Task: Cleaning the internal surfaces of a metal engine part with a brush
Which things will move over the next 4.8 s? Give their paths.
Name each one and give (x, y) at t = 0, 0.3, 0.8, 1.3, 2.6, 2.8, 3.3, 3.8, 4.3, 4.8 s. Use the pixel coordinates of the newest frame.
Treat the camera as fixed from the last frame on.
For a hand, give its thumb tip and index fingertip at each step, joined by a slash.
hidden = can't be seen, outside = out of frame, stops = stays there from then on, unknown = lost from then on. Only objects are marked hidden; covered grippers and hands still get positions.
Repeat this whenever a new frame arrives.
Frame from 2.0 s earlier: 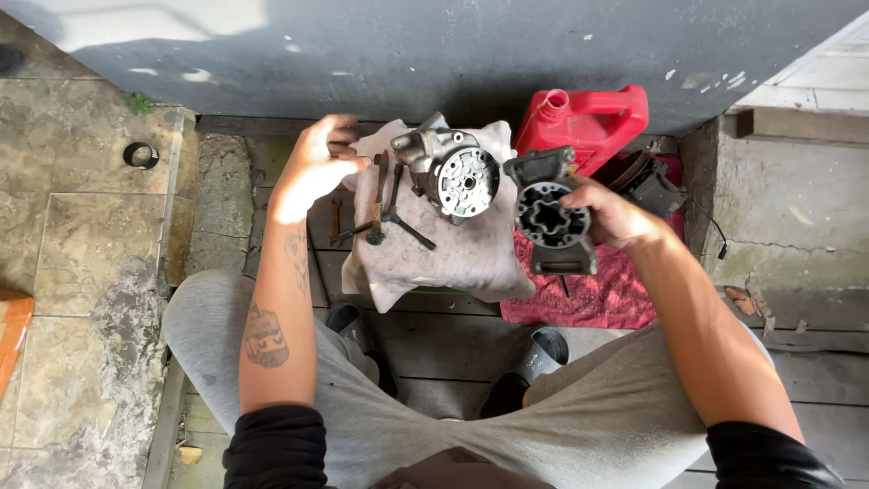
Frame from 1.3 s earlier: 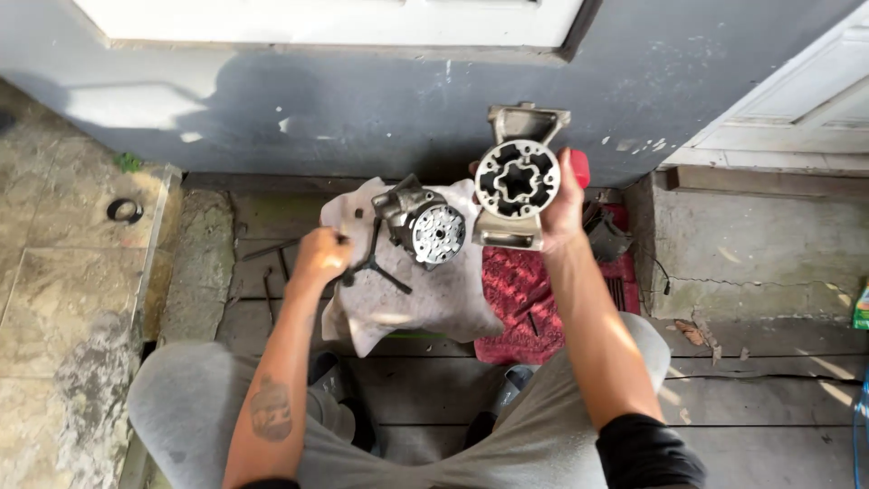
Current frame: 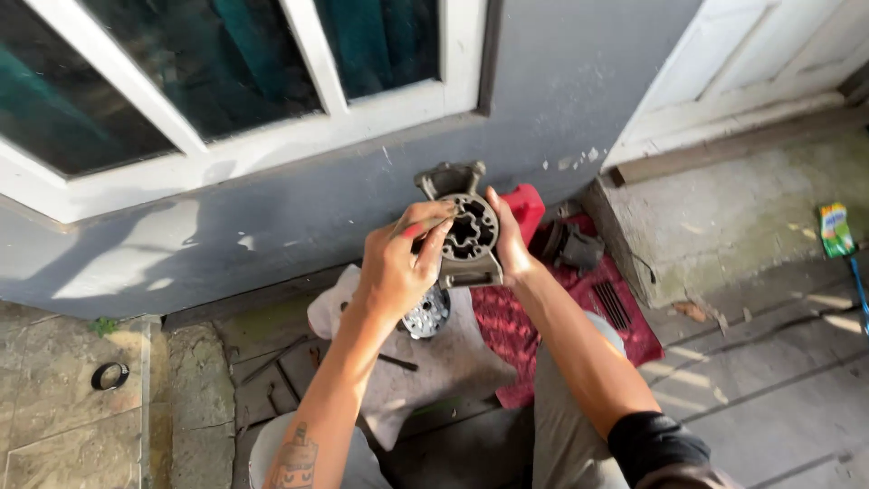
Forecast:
round metal engine housing with brackets: (463, 225) (452, 220) (467, 224) (475, 206) (459, 217) (455, 212) (451, 213) (448, 219) (451, 224) (447, 227)
wooden brush with red tip: (429, 224) (412, 229) (441, 228) (407, 230) (420, 243) (372, 230) (402, 226) (415, 249) (371, 235) (381, 225)
left hand: (448, 221)/(451, 222) (417, 229)/(422, 224) (451, 226)/(456, 227) (421, 230)/(424, 228) (434, 239)/(439, 230) (392, 218)/(393, 210) (429, 223)/(427, 217) (445, 243)/(442, 240) (401, 217)/(403, 217) (380, 221)/(398, 219)
right hand: (491, 189)/(461, 201) (481, 183)/(452, 195) (494, 188)/(464, 199) (509, 179)/(476, 182) (486, 183)/(467, 192) (485, 175)/(458, 187) (478, 177)/(451, 189) (478, 186)/(447, 198) (487, 186)/(464, 193) (478, 190)/(453, 196)

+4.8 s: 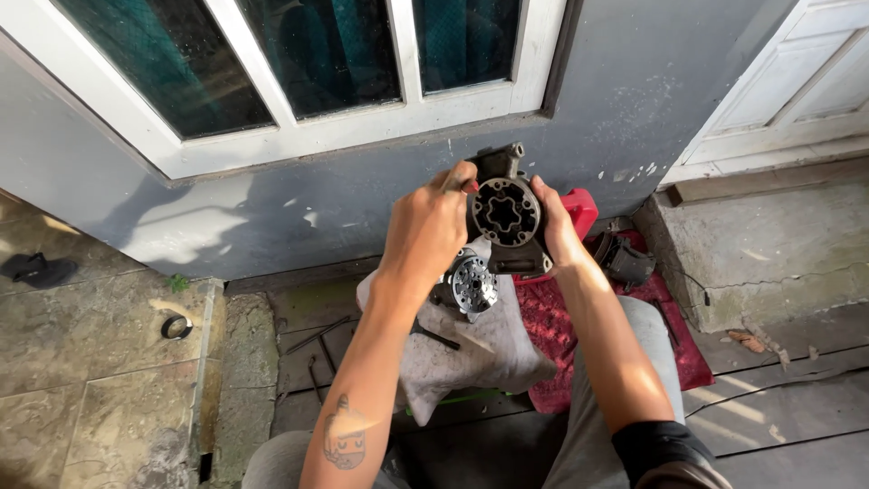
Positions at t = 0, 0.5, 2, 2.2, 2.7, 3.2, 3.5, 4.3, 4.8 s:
round metal engine housing with brackets: (506, 212) (492, 229) (514, 222) (518, 220) (510, 224) (504, 217) (494, 234) (514, 196) (506, 205)
wooden brush with red tip: (464, 185) (432, 180) (463, 202) (480, 208) (462, 188) (470, 161) (459, 172) (492, 205) (476, 204)
left hand: (458, 186)/(475, 186) (460, 170)/(456, 167) (464, 199)/(469, 204) (490, 203)/(495, 202) (462, 190)/(467, 190) (483, 167)/(487, 161) (478, 181)/(479, 175) (501, 200)/(501, 198) (494, 194)/(483, 195)
right hand: (542, 177)/(513, 185) (526, 195)/(502, 189) (546, 187)/(524, 200) (550, 187)/(525, 200) (544, 189)/(519, 203) (539, 183)/(512, 194) (527, 195)/(502, 204) (554, 179)/(521, 181) (539, 174)/(515, 164)

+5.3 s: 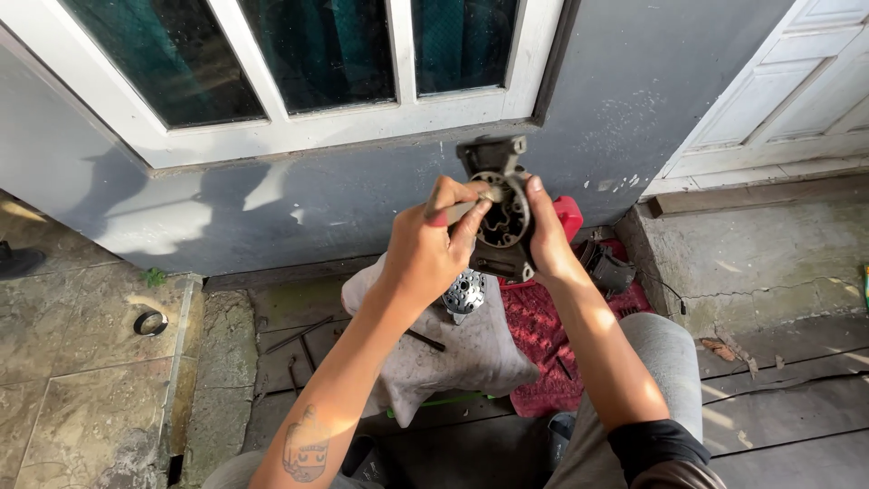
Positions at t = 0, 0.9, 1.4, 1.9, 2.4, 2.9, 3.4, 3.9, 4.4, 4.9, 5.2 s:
round metal engine housing with brackets: (498, 209) (494, 216) (493, 218) (498, 216) (499, 210) (504, 220) (491, 224) (491, 224) (507, 198) (517, 203) (520, 206)
wooden brush with red tip: (460, 208) (464, 207) (460, 209) (462, 204) (468, 226) (453, 210) (415, 196) (430, 203) (463, 239) (439, 221) (455, 233)
left hand: (484, 203)/(471, 202) (495, 201)/(485, 197) (479, 203)/(475, 199) (472, 204)/(469, 201) (471, 217)/(477, 211) (483, 205)/(478, 199) (453, 192)/(436, 195) (461, 193)/(436, 209) (479, 212)/(467, 234) (480, 214)/(454, 224) (483, 220)/(475, 221)
right hand: (521, 176)/(502, 175) (526, 179)/(495, 188) (521, 179)/(499, 174) (532, 170)/(502, 174) (535, 183)/(508, 189) (543, 187)/(520, 185) (526, 184)/(504, 173) (529, 187)/(509, 181) (554, 173)/(526, 170) (568, 179)/(541, 178) (570, 182)/(541, 184)

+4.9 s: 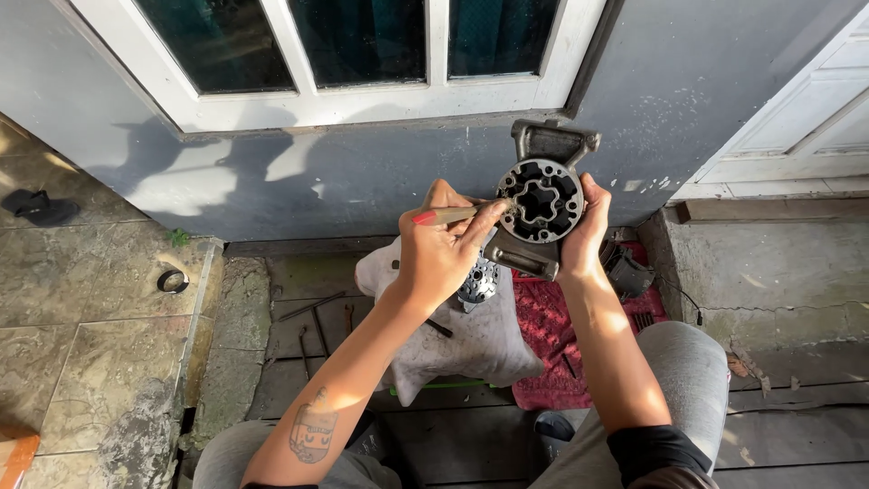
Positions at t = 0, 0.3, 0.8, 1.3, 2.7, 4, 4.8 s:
round metal engine housing with brackets: (540, 200) (543, 203) (543, 194) (545, 195) (506, 202) (495, 218) (499, 221)
wooden brush with red tip: (458, 213) (473, 228) (510, 245) (495, 262) (477, 244) (468, 239) (461, 222)
left hand: (501, 210)/(473, 218) (504, 217)/(495, 218) (525, 235)/(515, 233) (518, 257)/(503, 260) (517, 228)/(495, 239) (487, 217)/(487, 221) (481, 212)/(475, 214)
right hand: (596, 180)/(568, 176) (598, 184)/(568, 183) (596, 175)/(569, 169) (607, 172)/(569, 162) (554, 180)/(521, 169) (535, 184)/(504, 174) (541, 188)/(510, 175)

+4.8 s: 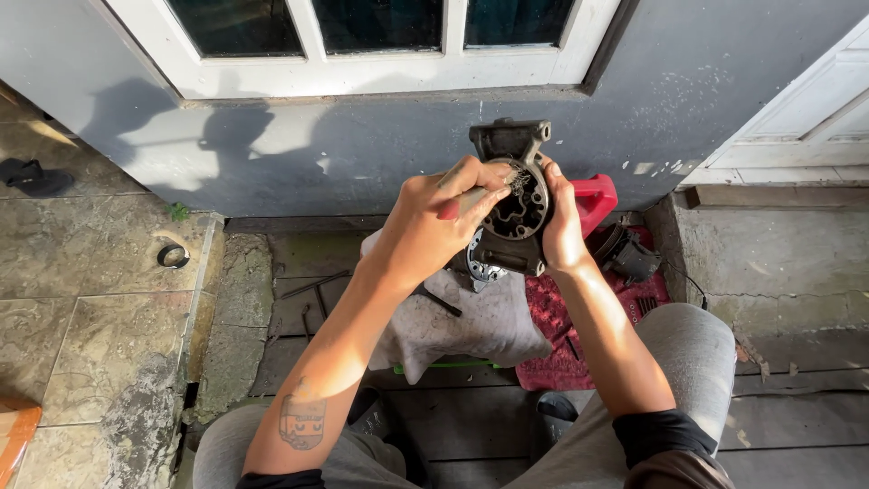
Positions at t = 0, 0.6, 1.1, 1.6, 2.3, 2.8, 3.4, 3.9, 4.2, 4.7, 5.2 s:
round metal engine housing with brackets: (512, 198) (539, 175) (545, 179) (547, 178) (524, 179) (512, 188) (510, 192) (502, 191) (497, 188) (497, 188) (504, 194)
wooden brush with red tip: (478, 197) (495, 228) (469, 213) (493, 234) (504, 231) (462, 197) (476, 211) (451, 191) (427, 176) (461, 202) (428, 177)
left hand: (499, 187)/(494, 189) (509, 216)/(514, 214) (513, 209)/(491, 213) (533, 228)/(528, 226) (538, 224)/(536, 225) (509, 198)/(485, 207) (520, 205)/(510, 203) (496, 181)/(479, 180) (481, 169)/(459, 171) (482, 184)/(483, 188) (466, 169)/(455, 163)
right hand: (557, 164)/(525, 150) (597, 163)/(561, 146) (611, 159)/(573, 142) (618, 160)/(569, 146) (578, 154)/(532, 155) (558, 158)/(501, 176) (553, 156)/(515, 158) (548, 162)/(517, 149) (527, 183)/(519, 141) (534, 188)/(524, 156) (552, 174)/(521, 176)

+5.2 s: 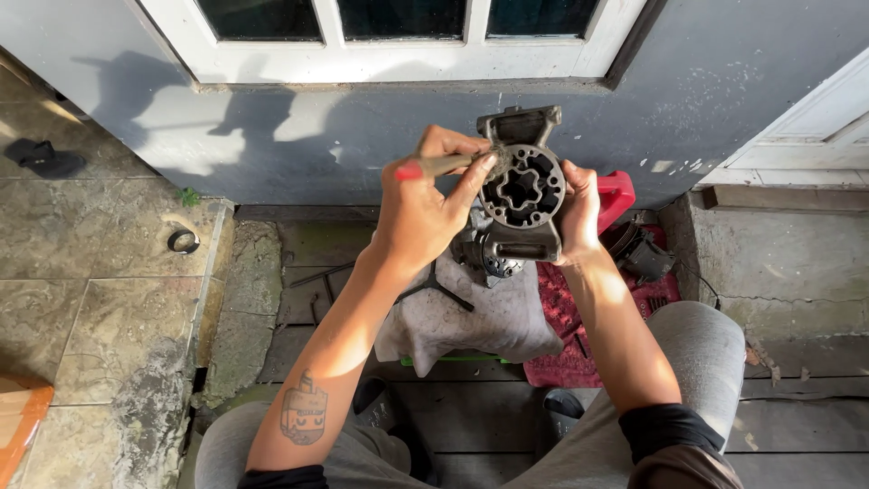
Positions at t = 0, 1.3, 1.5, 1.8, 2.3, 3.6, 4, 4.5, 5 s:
round metal engine housing with brackets: (521, 186) (527, 191) (529, 192) (528, 186) (536, 183) (537, 178) (522, 195) stops
wooden brush with red tip: (449, 164) (434, 183) (473, 221) (439, 168) (463, 202) (422, 146) (450, 177) (501, 230) (487, 190)
left hand: (490, 158)/(478, 151) (499, 161)/(470, 174) (504, 191)/(509, 196) (492, 162)/(466, 164) (499, 193)/(493, 193) (470, 147)/(445, 149) (502, 169)/(482, 162) (521, 205)/(527, 201) (508, 188)/(522, 178)
right hand: (573, 168)/(539, 169) (565, 180)/(567, 125) (565, 181)/(546, 136) (582, 168)/(552, 159) (592, 174)/(571, 174) (591, 156)/(558, 169) (576, 168)/(552, 178) (572, 165)/(545, 175) (566, 168)/(537, 169)

